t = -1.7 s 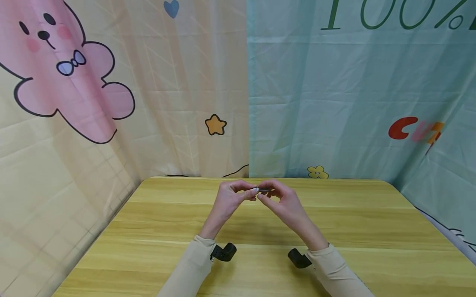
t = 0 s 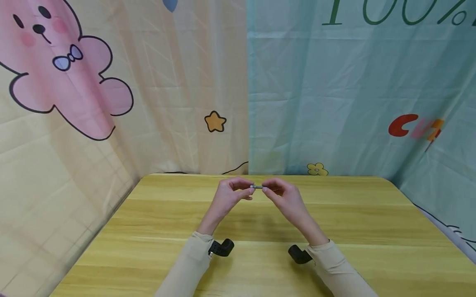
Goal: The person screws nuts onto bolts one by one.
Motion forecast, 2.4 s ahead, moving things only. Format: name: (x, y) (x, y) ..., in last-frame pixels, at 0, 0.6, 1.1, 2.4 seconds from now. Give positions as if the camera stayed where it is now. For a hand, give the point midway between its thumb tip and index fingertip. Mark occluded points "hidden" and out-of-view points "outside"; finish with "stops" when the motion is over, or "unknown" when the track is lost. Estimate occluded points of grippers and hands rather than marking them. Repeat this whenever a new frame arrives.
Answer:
silver metal bolt: (257, 187) (255, 189) (256, 192) (254, 200)
small silver hex nut: (253, 187) (252, 189) (252, 192) (251, 200)
left hand: (253, 188) (251, 191) (251, 193) (249, 201)
right hand: (261, 189) (258, 190) (259, 194) (257, 202)

